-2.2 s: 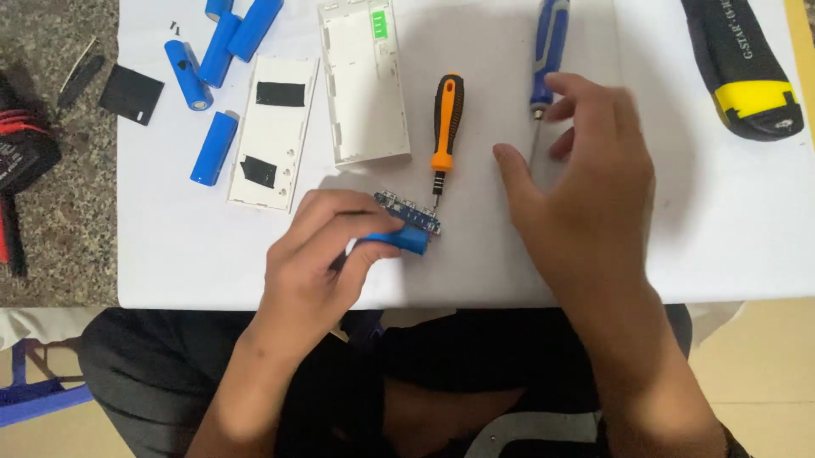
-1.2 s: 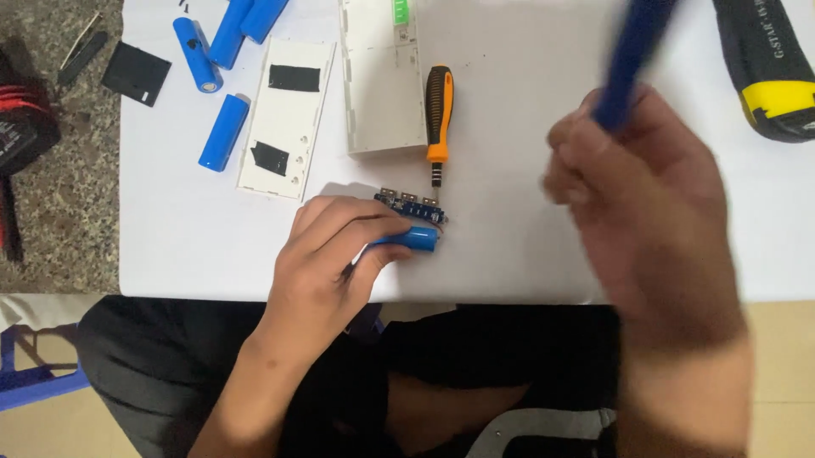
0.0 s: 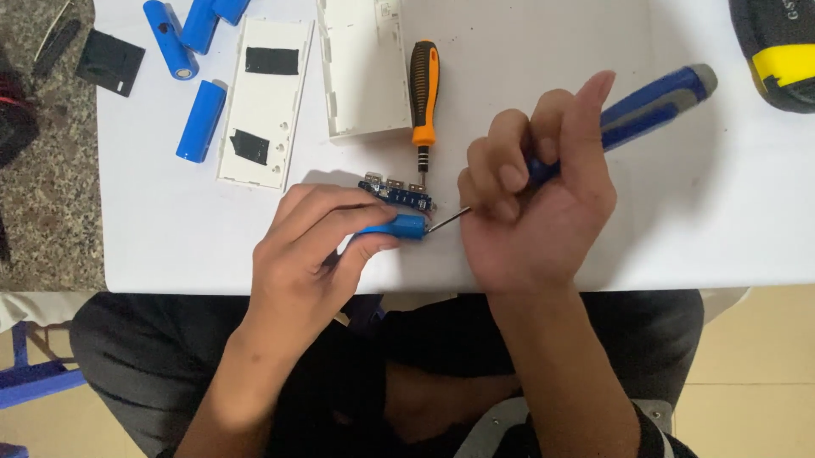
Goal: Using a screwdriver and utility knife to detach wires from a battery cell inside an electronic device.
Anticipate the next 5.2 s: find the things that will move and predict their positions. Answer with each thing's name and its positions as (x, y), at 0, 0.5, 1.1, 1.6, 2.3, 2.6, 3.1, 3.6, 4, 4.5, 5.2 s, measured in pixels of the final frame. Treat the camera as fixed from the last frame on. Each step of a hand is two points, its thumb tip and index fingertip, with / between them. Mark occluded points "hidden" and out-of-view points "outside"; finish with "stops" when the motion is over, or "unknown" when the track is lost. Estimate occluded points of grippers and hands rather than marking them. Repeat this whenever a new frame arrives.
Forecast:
blue and grey screwdriver: (599, 135) (587, 125) (581, 115) (509, 98) (459, 84) (458, 81) (452, 84) (487, 84) (528, 93) (517, 101) (457, 87)
right hand: (604, 79)/(551, 163) (667, 102)/(546, 158) (644, 104)/(526, 161) (570, 62)/(489, 140) (493, 20)/(458, 121) (490, 19)/(455, 122) (482, 23)/(453, 121) (537, 31)/(474, 132) (599, 51)/(502, 134) (585, 66)/(494, 142) (497, 28)/(457, 125)

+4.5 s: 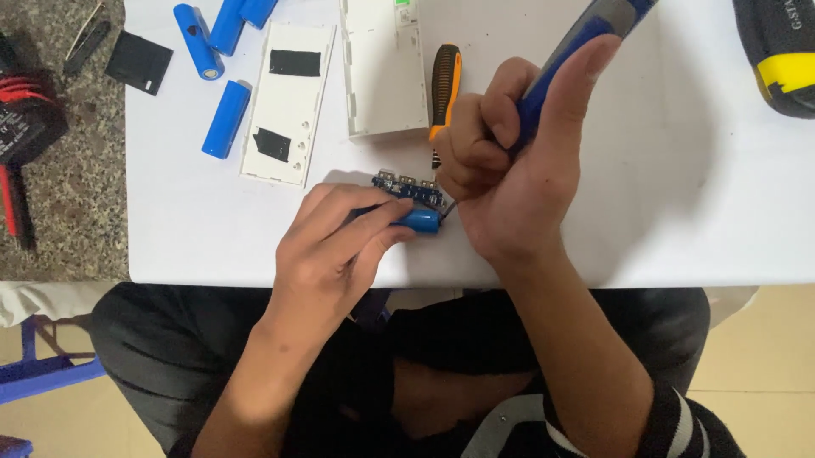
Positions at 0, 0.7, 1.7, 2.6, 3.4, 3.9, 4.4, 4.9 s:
blue and grey screwdriver: (537, 99) (480, 85) (557, 96) (545, 134) stops
blue battery cell with wire: (407, 219) (411, 220) (378, 201) (356, 204) (366, 210) (364, 204) (376, 207) (380, 204)
left hand: (406, 223)/(405, 205) (409, 220)/(408, 206) (370, 198)/(386, 187) (334, 206)/(376, 198) (348, 209)/(373, 193) (349, 200)/(369, 189) (364, 202)/(377, 186) (373, 197)/(374, 183)
right hand: (605, 66)/(513, 139) (524, 30)/(477, 122) (536, 110)/(553, 57) (407, 205)/(409, 206) (410, 215)/(413, 238) (406, 218)/(407, 225) (413, 217)/(418, 226) (415, 216)/(419, 225)

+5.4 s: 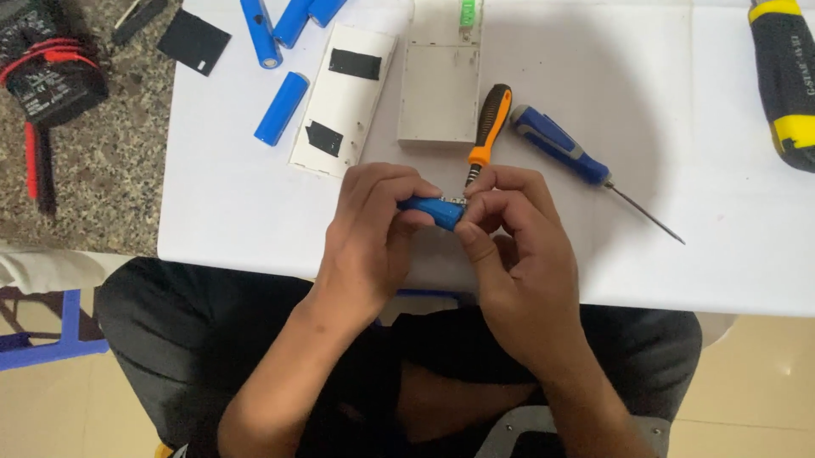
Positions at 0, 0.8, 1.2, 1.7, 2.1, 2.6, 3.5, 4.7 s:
blue and grey screwdriver: (586, 165) (586, 165) (586, 165) (586, 165) (586, 165) (586, 165) (604, 152) (515, 132)
blue battery cell with wire: (430, 211) (408, 194) (364, 169) (344, 168) (348, 167) (354, 211) (340, 201) (344, 197)
small circuit board with wires: (453, 202) (455, 215) (441, 203) (463, 191) hidden hidden (429, 170) (429, 170)
left hand: (424, 207)/(427, 193) (394, 197)/(410, 176) (353, 169)/(371, 126) (331, 145)/(338, 151) (335, 149)/(340, 143) (380, 220)/(376, 190) (361, 208)/(364, 190) (362, 200)/(369, 188)
right hand: (463, 222)/(464, 234) (473, 223)/(476, 223) (483, 196)/(470, 194) (518, 156)/(499, 179) (386, 208)/(382, 173) (393, 195)/(390, 200) (586, 156)/(600, 133) (478, 84)/(476, 157)

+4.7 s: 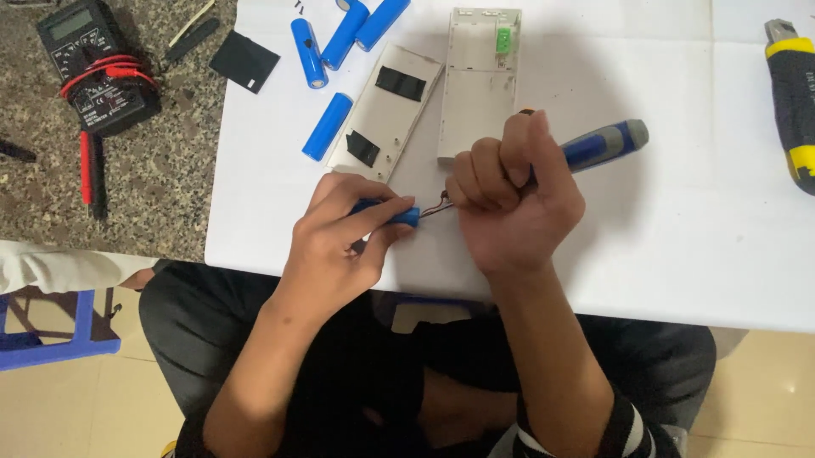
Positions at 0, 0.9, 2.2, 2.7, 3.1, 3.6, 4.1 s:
blue and grey screwdriver: (560, 160) (555, 146) (629, 54) (628, 116) stops
black and yellow utility knife: (795, 108) (795, 108) (795, 108) (805, 103) (784, 159) outside (618, 242)
right hand: (531, 118)/(522, 182) (498, 106)/(512, 177) (591, 52)/(612, 63) (770, 151)/outside (765, 185)/outside outside/(772, 180) (621, 286)/(603, 225)

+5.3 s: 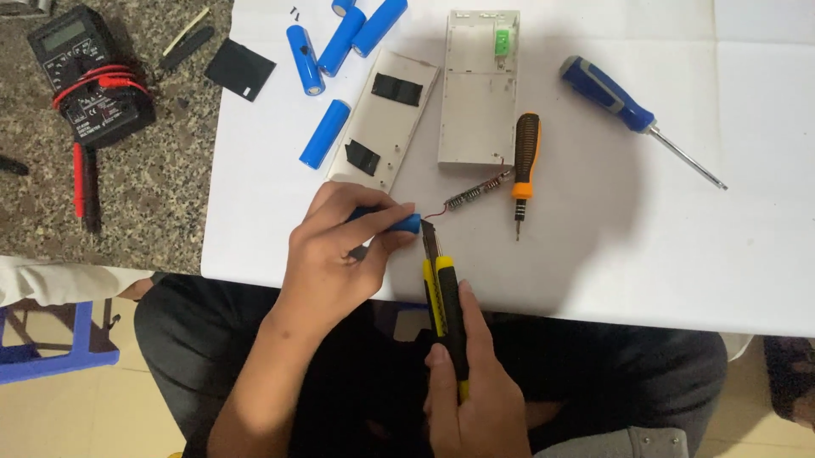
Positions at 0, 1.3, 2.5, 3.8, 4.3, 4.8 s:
black and yellow utility knife: (444, 312) (429, 291) (592, 250) (490, 312) (488, 313) (478, 312)
right hand: (452, 334)/(493, 293) (430, 349)/(441, 294) (715, 221)/(604, 207) (457, 299)/(467, 281) (456, 296)/(463, 280) (447, 302)/(452, 285)

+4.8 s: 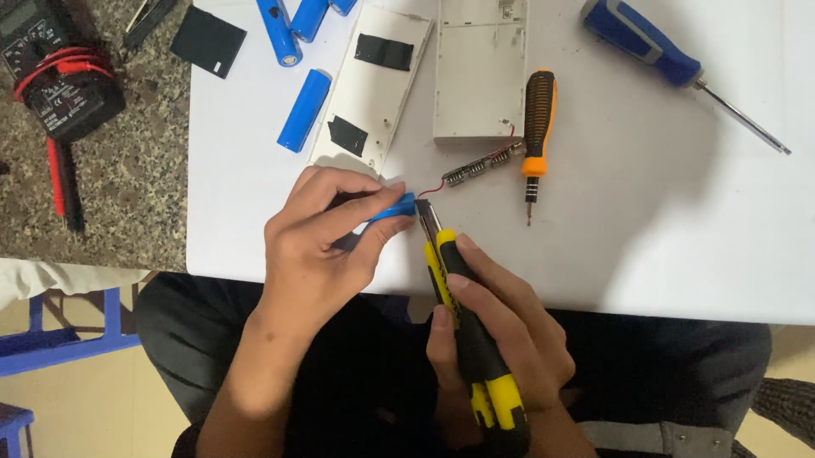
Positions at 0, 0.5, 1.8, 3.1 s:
black and yellow utility knife: (474, 327) (455, 321) (486, 332) (445, 326)
right hand: (446, 301)/(451, 280) (434, 308)/(439, 290) (455, 294)/(470, 280) (424, 309)/(431, 297)

